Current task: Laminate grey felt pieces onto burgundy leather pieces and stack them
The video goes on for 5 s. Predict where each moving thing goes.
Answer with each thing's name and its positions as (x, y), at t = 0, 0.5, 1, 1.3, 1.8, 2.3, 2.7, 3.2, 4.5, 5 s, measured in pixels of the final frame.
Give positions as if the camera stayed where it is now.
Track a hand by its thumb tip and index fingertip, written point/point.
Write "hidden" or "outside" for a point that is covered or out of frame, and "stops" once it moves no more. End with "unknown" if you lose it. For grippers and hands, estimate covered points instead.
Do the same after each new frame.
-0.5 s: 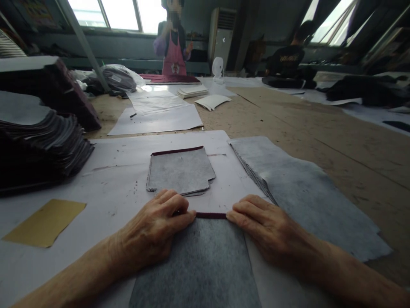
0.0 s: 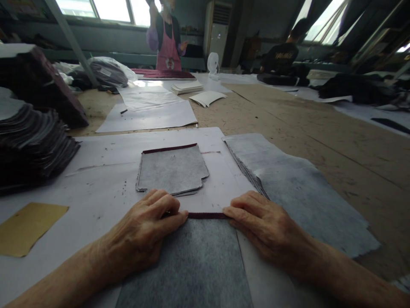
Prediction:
grey felt piece with burgundy leather backing: (189, 267) (190, 267) (187, 275) (176, 277) (167, 273) (161, 269) (158, 266) (158, 265) (170, 289) (148, 270)
left hand: (169, 217)/(193, 217) (167, 217)/(191, 219) (163, 219)/(188, 220) (165, 221)/(189, 220) (147, 211)/(165, 212) (148, 217)/(166, 215) (133, 218)/(150, 216) (130, 265)/(152, 248) (132, 260)/(157, 248) (123, 253)/(141, 247)
right hand: (238, 217)/(223, 213) (249, 215)/(236, 214) (235, 233)/(212, 222) (213, 222)/(197, 217) (200, 221)/(185, 211) (175, 221)/(164, 218) (181, 219)/(163, 220) (180, 220)/(151, 211) (183, 214)/(162, 210) (160, 247)/(157, 238)

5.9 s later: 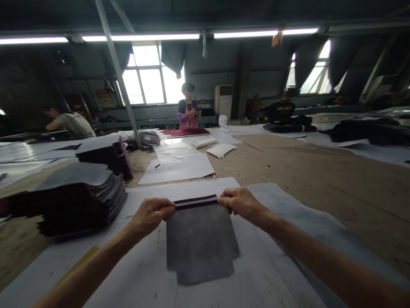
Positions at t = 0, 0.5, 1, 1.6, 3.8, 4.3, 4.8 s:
grey felt piece with burgundy leather backing: (200, 241) (199, 222) stops
grey felt piece with burgundy leather backing: (320, 240) (320, 240) (320, 240) (324, 260) outside outside outside
left hand: (175, 209)/(177, 213) (176, 199)/(179, 202) unknown
right hand: (218, 199)/(220, 205) (211, 193)/(213, 191) (282, 247)/(282, 249) (363, 294)/outside unknown

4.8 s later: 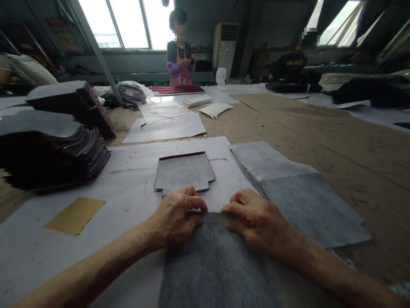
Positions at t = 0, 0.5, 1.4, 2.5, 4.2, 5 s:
grey felt piece with burgundy leather backing: (211, 265) (214, 261) (221, 260) (199, 260) (194, 257) (192, 234)
left hand: (197, 220)/(207, 215) (197, 217)/(215, 222) (196, 222)/(216, 226) (176, 220)/(196, 219) (156, 255)/(175, 240) unknown
right hand: (232, 221)/(223, 214) (242, 222)/(228, 219) (261, 229)/(245, 228) (224, 228)/(205, 221) (206, 216)/(183, 213) (218, 211)/(220, 223)

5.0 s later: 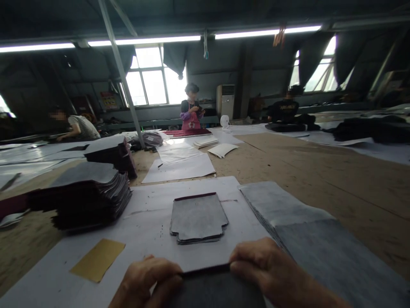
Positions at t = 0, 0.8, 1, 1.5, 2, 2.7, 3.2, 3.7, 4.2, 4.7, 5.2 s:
grey felt piece with burgundy leather backing: (208, 289) (201, 221) (193, 222) (197, 216) stops
grey felt piece with burgundy leather backing: (336, 261) (336, 261) (336, 261) (336, 261) (329, 251) outside outside outside outside stops
right hand: (232, 262)/(235, 276) (207, 191)/(210, 189) (208, 192)/(211, 188) (324, 273)/(323, 266) (323, 258)/(330, 271) unknown

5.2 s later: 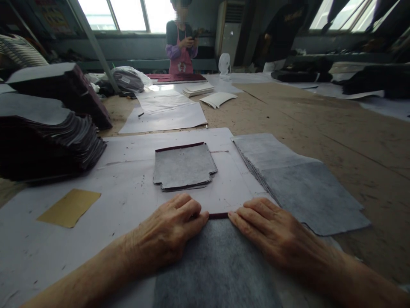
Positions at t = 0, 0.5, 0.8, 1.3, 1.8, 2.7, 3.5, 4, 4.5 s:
grey felt piece with burgundy leather backing: (215, 265) (216, 265) (216, 268) (198, 269) (189, 268) (185, 256) (192, 262) (188, 241) (188, 219)
left hand: (192, 223)/(212, 218) (190, 224)/(213, 220) (191, 224)/(212, 221) (171, 217)/(190, 220) (175, 230)/(186, 226) (141, 238)/(163, 225) (145, 259)/(168, 242) (164, 237)/(174, 232) (147, 198)/(148, 207)
right hand: (247, 228)/(230, 221) (255, 214)/(246, 208) (248, 211)/(227, 207) (222, 231)/(203, 220) (208, 228)/(192, 222) (201, 226)/(171, 215) (201, 214)/(188, 212) (200, 228)/(198, 233) (233, 187)/(240, 191)

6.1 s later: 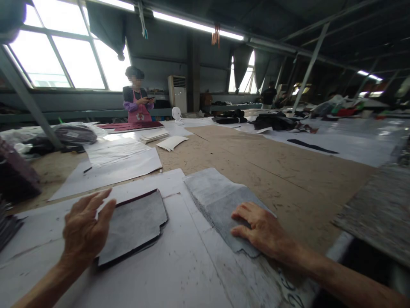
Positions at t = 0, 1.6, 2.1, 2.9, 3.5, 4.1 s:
grey felt piece with burgundy leather backing: (240, 214) hidden outside outside outside outside
left hand: (111, 201)/(111, 190) (171, 215)/(182, 233) (133, 284)/(149, 273) (124, 296)/(145, 285) (122, 298)/(147, 282) (124, 297)/(146, 286)

